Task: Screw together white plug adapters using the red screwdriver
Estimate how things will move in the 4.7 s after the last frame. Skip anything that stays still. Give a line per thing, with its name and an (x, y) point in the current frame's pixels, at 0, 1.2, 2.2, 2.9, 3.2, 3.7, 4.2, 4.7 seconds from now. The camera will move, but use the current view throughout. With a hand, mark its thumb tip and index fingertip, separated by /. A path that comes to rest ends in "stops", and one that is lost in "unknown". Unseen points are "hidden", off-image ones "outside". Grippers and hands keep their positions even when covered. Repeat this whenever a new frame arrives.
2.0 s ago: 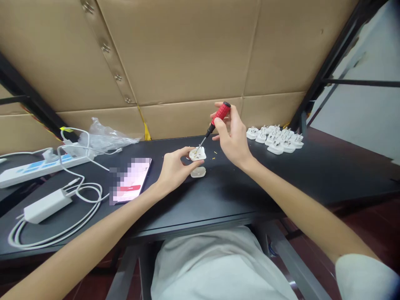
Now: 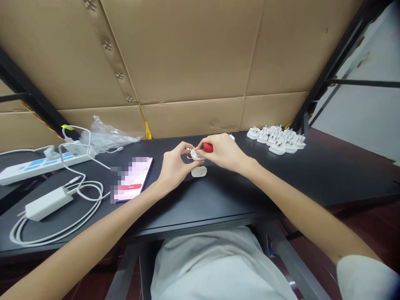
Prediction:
red screwdriver: (208, 148) (208, 147) (220, 150) (219, 149) (220, 151) (216, 152) (217, 150) (221, 149)
right hand: (197, 151)/(199, 153) (197, 151)/(200, 153) (217, 158)/(216, 157) (219, 157)/(215, 157) (217, 158)/(214, 156) (212, 159)/(212, 159) (216, 155)/(216, 155) (217, 157)/(216, 155)

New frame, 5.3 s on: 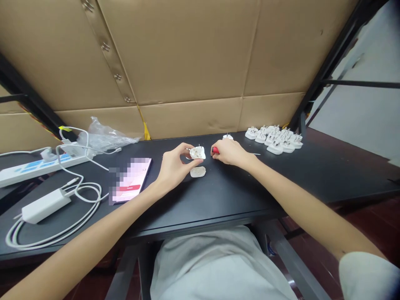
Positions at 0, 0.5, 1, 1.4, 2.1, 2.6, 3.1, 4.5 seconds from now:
white plug base: (197, 153) (197, 153) (197, 154) (197, 154) (196, 149) (196, 146) (196, 147) (191, 143)
left hand: (204, 160)/(196, 153) (202, 162)/(196, 153) (202, 162)/(197, 153) (201, 160)/(197, 149) (202, 154)/(195, 148) (199, 148)/(196, 144) (200, 150)/(193, 148) (194, 144)/(193, 143)
right hand: (215, 156)/(214, 157) (215, 156)/(213, 156) (204, 151)/(205, 157) (198, 159)/(206, 162) (198, 159)/(201, 157) (195, 149)/(199, 152) (195, 153)/(198, 154) (200, 146)/(202, 153)

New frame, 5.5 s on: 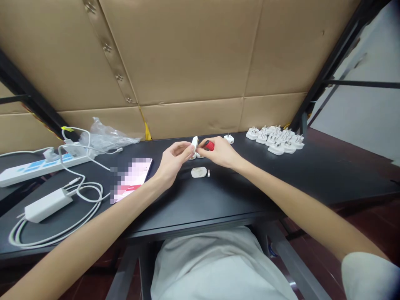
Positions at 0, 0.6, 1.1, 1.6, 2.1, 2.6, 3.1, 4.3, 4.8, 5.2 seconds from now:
red screwdriver: (211, 146) (228, 148) (230, 149) (229, 150) (228, 151) (215, 159) (219, 159) (223, 150) (216, 155) (210, 162)
white plug base: (194, 144) (194, 147) (195, 147) (195, 148) (195, 147) (193, 147) (193, 147) (191, 148) (178, 159) (182, 166)
left hand: (197, 146)/(192, 147) (198, 153)/(190, 146) (199, 153)/(192, 148) (200, 152)/(192, 149) (201, 152)/(192, 149) (198, 152)/(189, 149) (198, 152)/(190, 149) (196, 152)/(193, 142) (181, 163)/(178, 153) (180, 173)/(179, 161)
right hand: (197, 151)/(199, 155) (228, 153)/(230, 154) (228, 158)/(232, 152) (228, 159)/(231, 154) (229, 160)/(231, 157) (208, 171)/(218, 168) (221, 172)/(219, 172) (221, 158)/(221, 156) (209, 162)/(211, 160) (201, 173)/(203, 166)

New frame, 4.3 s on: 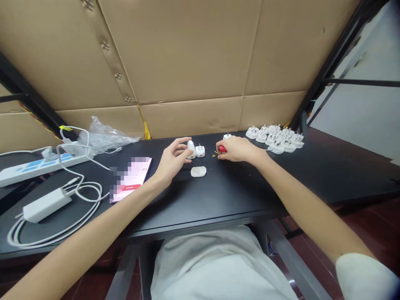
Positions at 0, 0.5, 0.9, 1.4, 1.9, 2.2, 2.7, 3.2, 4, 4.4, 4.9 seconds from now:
red screwdriver: (223, 149) (215, 154) (210, 162) (210, 158) (214, 143) (217, 138) (213, 143) (232, 124) (214, 144) stops
white plug base: (191, 148) (178, 158) (181, 165) (187, 168) (187, 168) (187, 168) (187, 168) (187, 168) (200, 171) stops
white plug cover: (198, 172) (198, 172) (198, 172) (201, 166) (203, 169) (201, 160) (173, 156) stops
left hand: (195, 152)/(192, 141) (181, 162)/(177, 153) (180, 172)/(178, 160) (197, 174)/(196, 162) (207, 178)/(204, 178) (199, 166)/(197, 169) (168, 158)/(170, 160) (187, 157)/(179, 154) (199, 177)/(200, 172) (202, 181)/(196, 171) (198, 179)/(200, 176)
right hand: (221, 157)/(221, 155) (209, 162)/(211, 159) (200, 172)/(202, 166) (210, 164)/(211, 166) (209, 145)/(207, 146) (211, 139)/(208, 141) (208, 145)/(206, 147) (218, 112)/(216, 120) (203, 126)/(216, 150) (202, 127)/(217, 150) (200, 129)/(218, 151)

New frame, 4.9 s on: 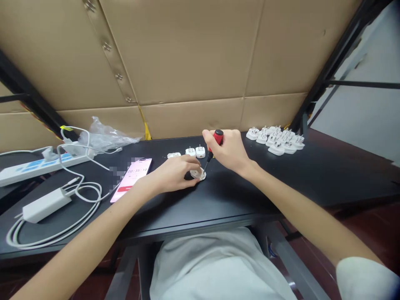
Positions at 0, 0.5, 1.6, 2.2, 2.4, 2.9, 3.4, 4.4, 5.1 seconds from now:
red screwdriver: (214, 146) (214, 145) (207, 139) (202, 142) (203, 143) (204, 142) (206, 145) (202, 143) (201, 143)
left hand: (198, 180)/(200, 177) (202, 179)/(201, 178) (202, 175)/(200, 166) (202, 176)/(200, 167) (202, 176)/(200, 166) (200, 177)/(199, 165) (202, 177)/(199, 166) (201, 177)/(198, 171) (201, 177)/(199, 173)
right hand: (201, 131)/(218, 152) (202, 128)/(217, 150) (200, 139)/(206, 127) (200, 140)/(198, 117) (204, 138)/(199, 118) (197, 144)/(200, 123) (196, 146)/(200, 134) (194, 147)/(197, 123) (197, 145)/(194, 124)

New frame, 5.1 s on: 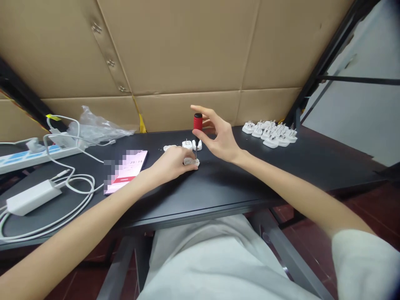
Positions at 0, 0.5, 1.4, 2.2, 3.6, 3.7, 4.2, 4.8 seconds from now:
right hand: (193, 132)/(191, 111) (193, 135)/(196, 115) (195, 133)/(198, 116) (196, 134)/(194, 114) (195, 133)/(194, 119) (193, 133)/(195, 121) (201, 127)/(195, 114) (198, 129)/(196, 113)

